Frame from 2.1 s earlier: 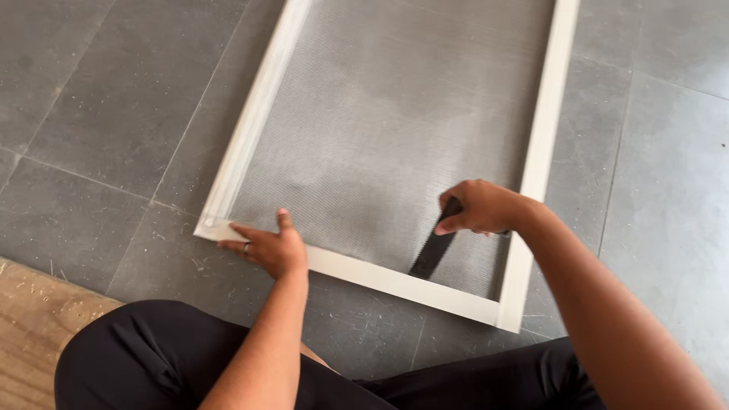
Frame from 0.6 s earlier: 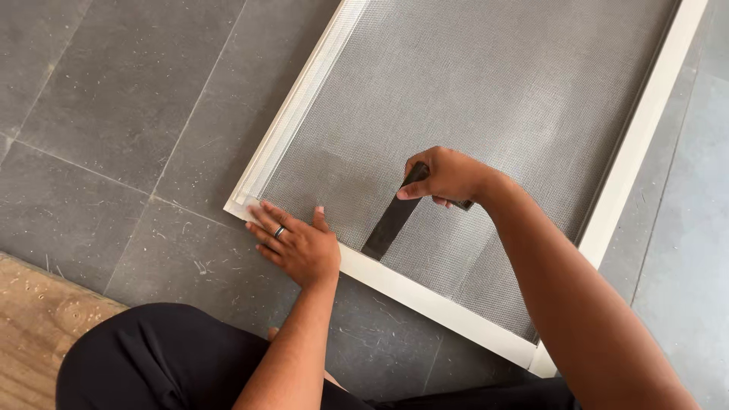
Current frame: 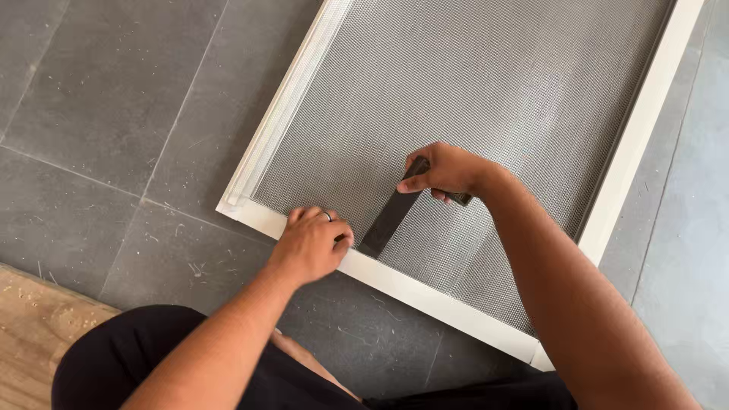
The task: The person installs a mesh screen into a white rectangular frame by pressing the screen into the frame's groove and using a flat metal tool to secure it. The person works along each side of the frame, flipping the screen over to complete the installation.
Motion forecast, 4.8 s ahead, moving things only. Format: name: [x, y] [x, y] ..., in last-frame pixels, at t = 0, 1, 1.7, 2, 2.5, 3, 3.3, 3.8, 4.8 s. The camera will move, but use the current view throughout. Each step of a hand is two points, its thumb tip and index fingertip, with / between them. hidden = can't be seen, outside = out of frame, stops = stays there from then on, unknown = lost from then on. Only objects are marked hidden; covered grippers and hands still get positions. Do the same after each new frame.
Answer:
white frame with mesh screen: [478, 120] [474, 112] [486, 113] [480, 107] [496, 85] [500, 75] [497, 79] [498, 76] [509, 53]
metal try square: [396, 208] [413, 226] [374, 197] [345, 208] [324, 176] [312, 162] [305, 161] [286, 170] [256, 174]
left hand: [347, 244]/[346, 242] [338, 230]/[347, 216] [308, 189]/[284, 160] [302, 192]/[283, 162] [261, 169]/[239, 146] [246, 181]/[230, 162] [248, 193]/[229, 170] [242, 193]/[228, 168] [244, 178]/[241, 163]
right hand: [405, 193]/[416, 189] [396, 222]/[411, 215] [373, 185]/[388, 184] [329, 204]/[343, 189] [309, 174]/[326, 166] [322, 146]/[336, 148] [315, 144]/[329, 145] [294, 160]/[308, 158] [253, 156]/[268, 137]

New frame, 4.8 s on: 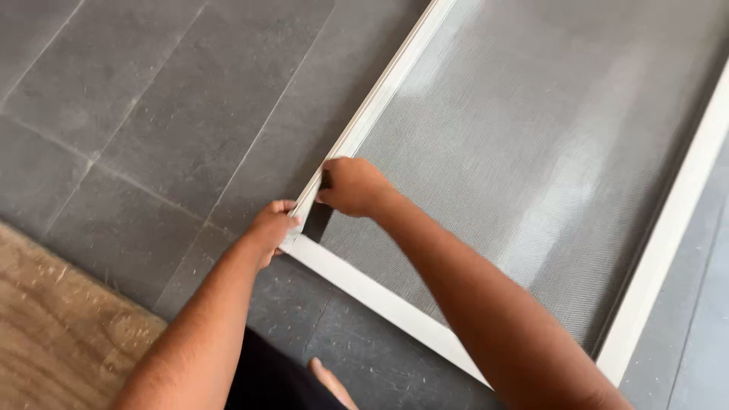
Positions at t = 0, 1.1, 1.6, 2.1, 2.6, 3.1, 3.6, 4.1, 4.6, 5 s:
white frame with mesh screen: [541, 120] [540, 98] [542, 105] [533, 87] [541, 104] [552, 92] [502, 55] outside [402, 54] [385, 106]
metal try square: [320, 213] [315, 202] [321, 203] [461, 179] [724, 321] outside stops
left hand: [299, 220]/[297, 207] [293, 215]/[297, 199] [291, 221]/[292, 197] [306, 214]/[301, 194] [326, 224]/[306, 196] [320, 221]/[300, 202] [239, 178]/[255, 191] [232, 204]/[269, 221] [475, 250]/[494, 256] [331, 224]/[341, 215]
right hand: [318, 198]/[330, 183] [314, 191]/[325, 179] [317, 194]/[328, 181] [495, 177]/[492, 182] outside/[725, 347] [640, 301]/[681, 304] [666, 266]/[695, 259] [539, 161]/[617, 143] [626, 287]/[591, 296] [684, 365]/[642, 366]

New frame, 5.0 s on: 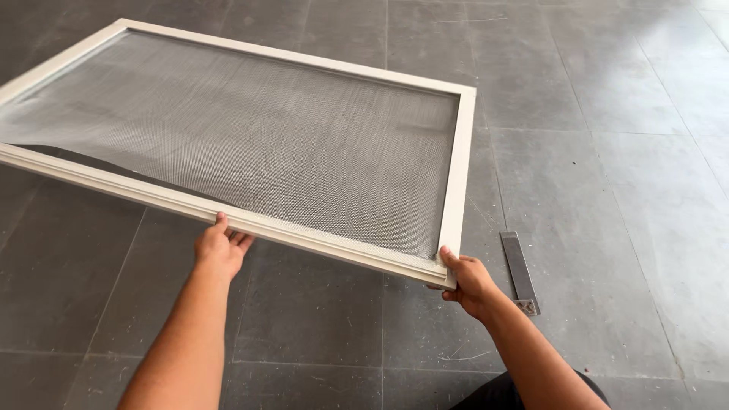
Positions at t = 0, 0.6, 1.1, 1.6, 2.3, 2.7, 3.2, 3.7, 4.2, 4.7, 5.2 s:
white frame with mesh screen: [256, 137] [248, 153] [258, 160] [279, 164] stops
left hand: [220, 214]/[232, 214] [264, 243]/[271, 254] [274, 253]/[270, 270] [289, 273]/[290, 240] [163, 238]/[170, 210] [161, 242]/[158, 214] [129, 243]/[104, 215] [80, 216]/[40, 207] [100, 197]/[68, 186] [360, 259]/[373, 229] [375, 259]/[381, 244]
right hand: [447, 246]/[437, 263] [457, 239]/[468, 249] [453, 243]/[463, 244] [345, 264]/[341, 244] [216, 245]/[211, 220] [208, 243]/[201, 223] [175, 240]/[167, 220] [178, 241]/[165, 222] [265, 232]/[262, 213] [458, 242]/[464, 236] [441, 244]/[442, 236]

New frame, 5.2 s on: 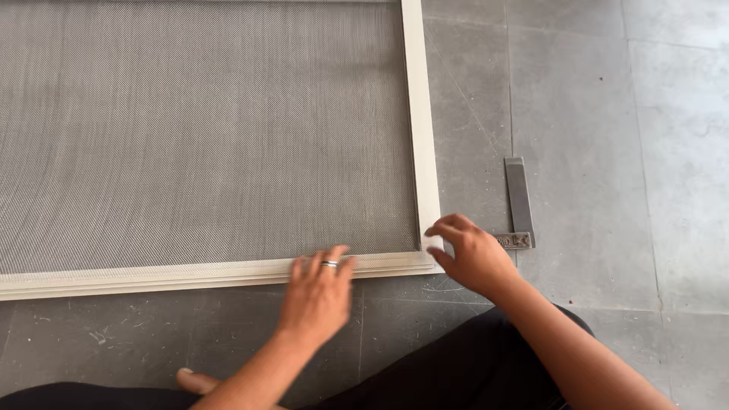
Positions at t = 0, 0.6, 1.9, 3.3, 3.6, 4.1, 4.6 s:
left hand: [343, 281]/[348, 256] [403, 270]/[400, 255] [388, 269]/[381, 251] [353, 262]/[350, 265] [348, 284]/[349, 262] [331, 265]/[330, 264] [317, 289]/[315, 273]
right hand: [430, 253]/[428, 236] [418, 268]/[415, 251] [409, 261]/[404, 250] [371, 263]/[378, 261] [370, 272]/[370, 265] [347, 264]/[355, 263] [331, 288]/[337, 277]

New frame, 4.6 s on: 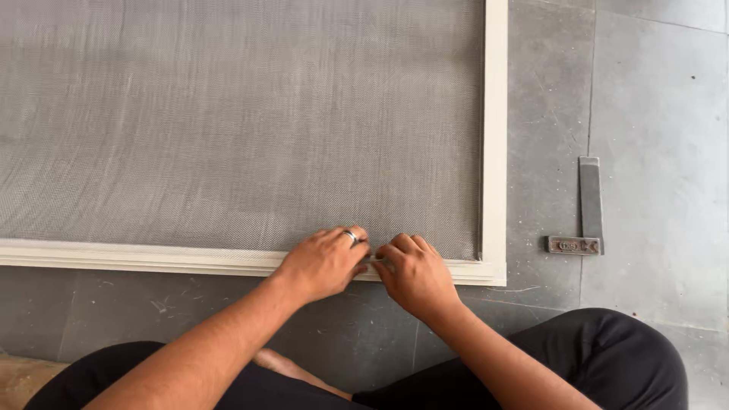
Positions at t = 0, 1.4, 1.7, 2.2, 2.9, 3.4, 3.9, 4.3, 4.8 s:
white frame with mesh screen: [222, 100] [222, 100] [222, 100] [222, 100] [199, 102] [217, 96] [213, 100] stops
left hand: [363, 268]/[361, 251] [312, 260]/[316, 242] [321, 238]/[318, 234] [284, 259]/[290, 240] [248, 271]/[279, 237] [311, 261]/[330, 229] [312, 236]/[311, 227] [310, 213]/[308, 218] [289, 233]/[289, 223]
right hand: [377, 269]/[384, 258] [335, 263]/[339, 247] [336, 240]/[341, 238] [306, 260]/[311, 246] [360, 293]/[364, 256] [426, 265]/[433, 233] [332, 239]/[337, 230] [326, 225]/[330, 224] [304, 235]/[313, 227]

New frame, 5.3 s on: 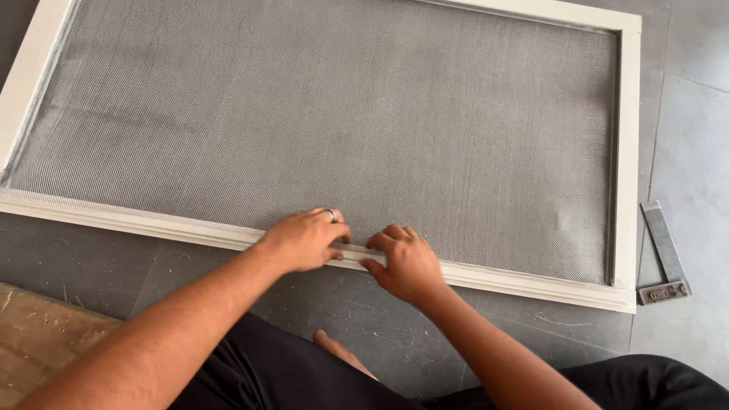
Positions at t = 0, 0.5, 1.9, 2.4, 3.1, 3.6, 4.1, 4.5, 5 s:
left hand: [345, 257]/[349, 240] [349, 233]/[348, 236] [286, 250]/[289, 237] [260, 257]/[269, 239] [258, 236]/[269, 242] [234, 239]/[236, 237] [208, 261]/[215, 240] [203, 239]/[207, 239] [179, 261]/[185, 238]
right hand: [366, 262]/[375, 248] [363, 238]/[368, 237] [298, 247]/[304, 241] [283, 259]/[293, 244] [283, 234]/[301, 235] [251, 242]/[261, 236] [231, 258]/[244, 244] [223, 241]/[231, 237] [207, 255]/[216, 246]

